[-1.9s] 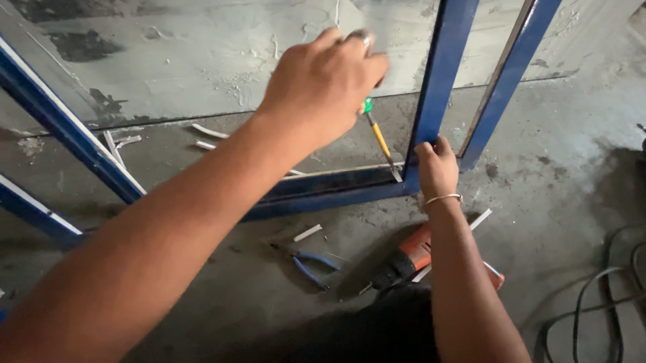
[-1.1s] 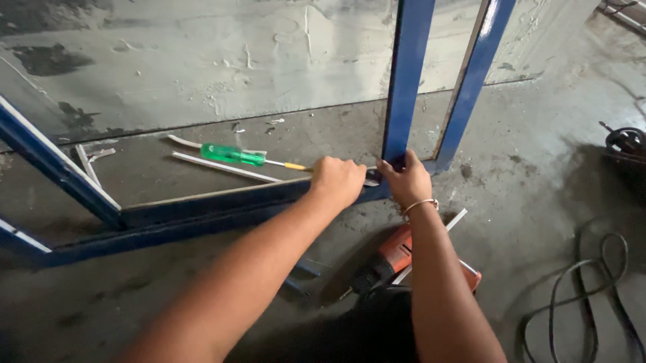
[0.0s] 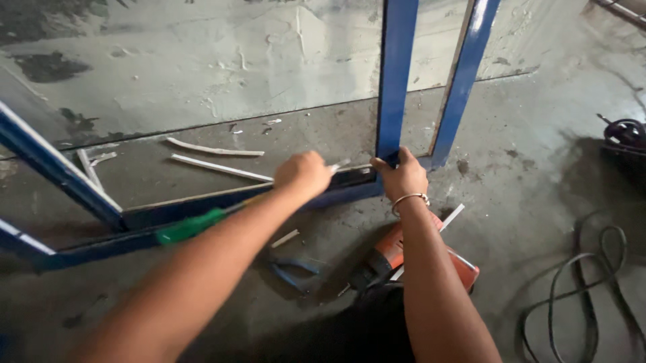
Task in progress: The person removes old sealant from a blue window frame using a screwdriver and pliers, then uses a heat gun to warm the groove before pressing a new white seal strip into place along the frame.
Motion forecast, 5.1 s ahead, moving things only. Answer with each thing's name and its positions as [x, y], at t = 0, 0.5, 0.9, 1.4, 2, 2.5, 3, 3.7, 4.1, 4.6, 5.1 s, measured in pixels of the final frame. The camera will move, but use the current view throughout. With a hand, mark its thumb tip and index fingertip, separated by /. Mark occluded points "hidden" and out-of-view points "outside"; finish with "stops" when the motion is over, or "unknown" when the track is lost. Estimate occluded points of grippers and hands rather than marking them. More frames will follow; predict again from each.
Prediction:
green-handled screwdriver: [237, 208] [142, 234] [58, 328] [150, 245] [217, 280] [213, 301] stops
blue window frame: [192, 239] [192, 239] [192, 239] [192, 239] [192, 239] [192, 239] [78, 258] outside [65, 216] [128, 240] [135, 237]
short white seal strip piece: [355, 168] [302, 171] [308, 148] [297, 158] stops
left hand: [331, 170]/[317, 171] [266, 189]/[264, 190] [196, 248]/[192, 247] [68, 202]/[100, 193] [155, 261]/[152, 267] outside outside outside [184, 189]/[201, 184] [224, 207]/[243, 218] [223, 208]/[241, 207]
right hand: [373, 160]/[394, 157] [329, 166]/[339, 160] [306, 165]/[308, 145] [233, 273]/[238, 249] [272, 274]/[271, 259] [379, 101]/[411, 73] [406, 42]/[436, 21] [374, 99]/[395, 80] [350, 139]/[366, 124] [372, 56]/[387, 42] [299, 124]/[299, 115]

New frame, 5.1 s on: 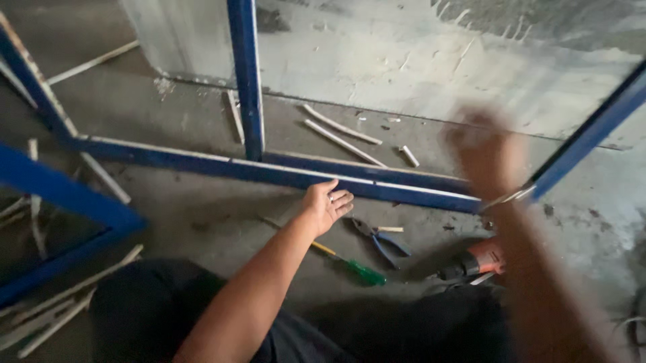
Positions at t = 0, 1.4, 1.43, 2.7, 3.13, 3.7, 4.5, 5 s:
green-handled screwdriver: [327, 250] [296, 241] [297, 243] [308, 247] stops
blue window frame: [278, 175] [291, 181] [291, 181] [291, 181] [283, 178] stops
orange corded drill: [485, 259] [485, 259] [485, 259] [572, 235] [579, 212] [555, 166] [562, 160] [571, 157]
left hand: [337, 178]/[341, 183] [305, 245]/[308, 238] [307, 246]/[309, 239] [338, 214]/[338, 195] [335, 191]/[330, 174] stops
right hand: [455, 128]/[462, 122] [448, 219]/[448, 210] [463, 226]/[466, 219] [551, 263]/[557, 247] [561, 223]/[564, 235] [530, 178]/[546, 192] [538, 170]/[555, 188] [550, 177]/[556, 194]

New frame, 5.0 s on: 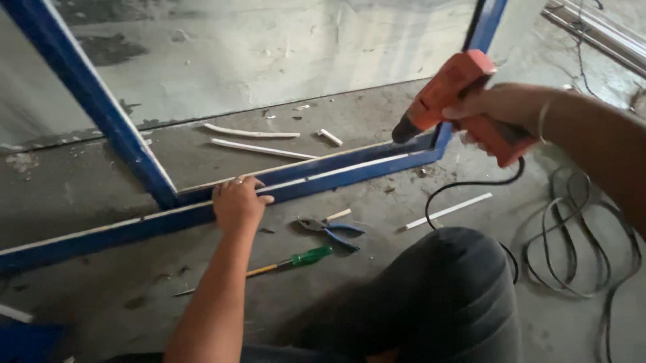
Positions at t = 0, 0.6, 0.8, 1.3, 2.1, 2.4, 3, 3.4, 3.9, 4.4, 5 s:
blue window frame: [207, 213] [184, 218] [184, 218] [191, 215] [197, 213] [193, 215] [197, 214] [206, 211] [199, 210] [190, 214] [193, 213]
orange corded drill: [459, 93] [375, 133] [374, 138] [359, 141] [312, 123] [315, 122] [328, 121] [355, 133] [192, 175] [154, 175] [86, 166]
left hand: [270, 198]/[259, 185] [298, 187]/[292, 182] [302, 189]/[294, 176] [270, 192]/[259, 182] [270, 189]/[258, 185] [294, 188]/[278, 171] [314, 180]/[306, 174] [286, 204]/[280, 194] [139, 248]/[118, 221] [146, 227]/[133, 212] [141, 227]/[130, 210]
right hand: [450, 117]/[460, 129] [369, 154]/[380, 169] [365, 158]/[379, 174] [355, 162]/[366, 171] [313, 149]/[326, 151] [317, 148]/[324, 148] [328, 148]/[345, 154] [352, 166]/[360, 164] [207, 208]/[219, 197] [169, 206]/[177, 192] [122, 197]/[137, 189]

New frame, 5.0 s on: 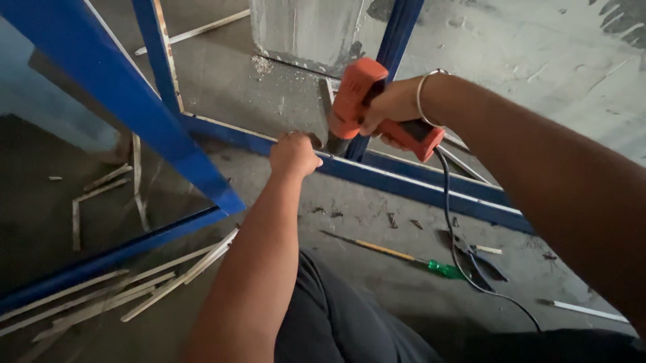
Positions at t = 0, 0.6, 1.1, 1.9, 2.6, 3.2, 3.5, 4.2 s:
blue window frame: [358, 173] [361, 173] [364, 175] [340, 168] [317, 162] [304, 158] [298, 158] [323, 164]
orange corded drill: [363, 98] [368, 93] [371, 101] [316, 66] [233, 74] [173, 45] [165, 43] [223, 58]
left hand: [319, 162]/[318, 144] [328, 162]/[323, 142] [337, 160]/[327, 143] [270, 130]/[265, 145] [275, 135]/[231, 144] [275, 137]/[243, 151] [275, 139]/[243, 152] [274, 136]/[238, 151]
right hand: [364, 135]/[373, 134] [367, 127]/[377, 127] [371, 138]/[382, 139] [314, 105]/[323, 110] [232, 103]/[239, 103] [191, 78]/[208, 83] [182, 75]/[201, 80] [215, 90]/[233, 96]

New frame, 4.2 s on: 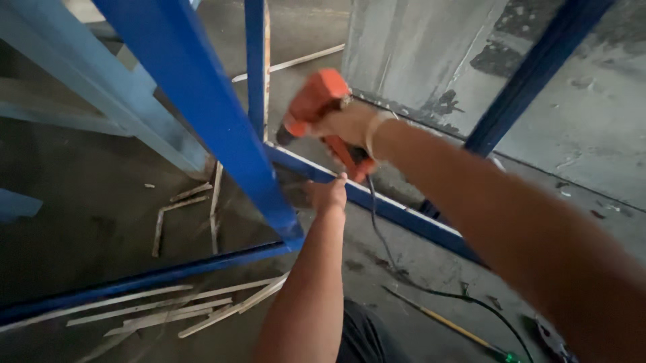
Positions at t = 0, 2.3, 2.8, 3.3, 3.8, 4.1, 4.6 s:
green-handled screwdriver: [454, 327] [454, 327] [454, 327] [445, 321] [456, 298] [568, 300] outside
blue window frame: [394, 212] [471, 249] stops
orange corded drill: [318, 104] outside stops
blue-handled pliers: [553, 341] [553, 341] [555, 347] [559, 359] outside outside outside
right hand: [304, 132]/[319, 137] [588, 345]/[588, 337] outside/[570, 348] outside/[569, 345] outside/[644, 338] outside outside

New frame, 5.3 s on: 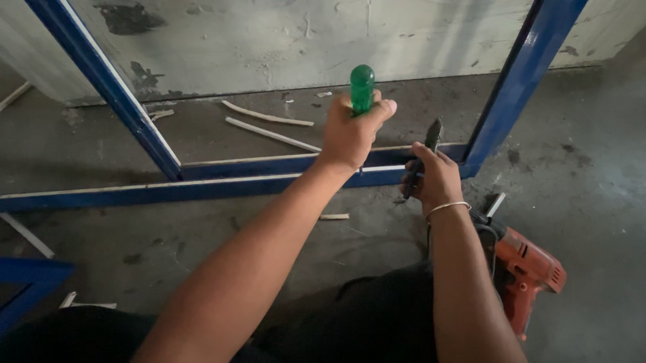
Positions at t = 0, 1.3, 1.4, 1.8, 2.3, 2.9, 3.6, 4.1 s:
green-handled screwdriver: [361, 113] [365, 107] [366, 107] [393, 107] [379, 110] [383, 111] [386, 100] [390, 100]
blue-handled pliers: [424, 156] [419, 157] [418, 157] [445, 175] outside [612, 12] [452, 67] outside
left hand: [392, 102]/[369, 125] [396, 102]/[372, 124] [398, 104]/[373, 126] [427, 106]/[400, 127] [416, 93]/[390, 122] [416, 94]/[395, 120] [419, 83]/[406, 99] [415, 79]/[402, 100]
right hand: [416, 145]/[413, 152] [411, 144]/[406, 153] [411, 145]/[406, 152] [447, 155]/[445, 153] outside [544, 50]/[559, 28] [511, 69]/[503, 42] [524, 20]/[516, 4]

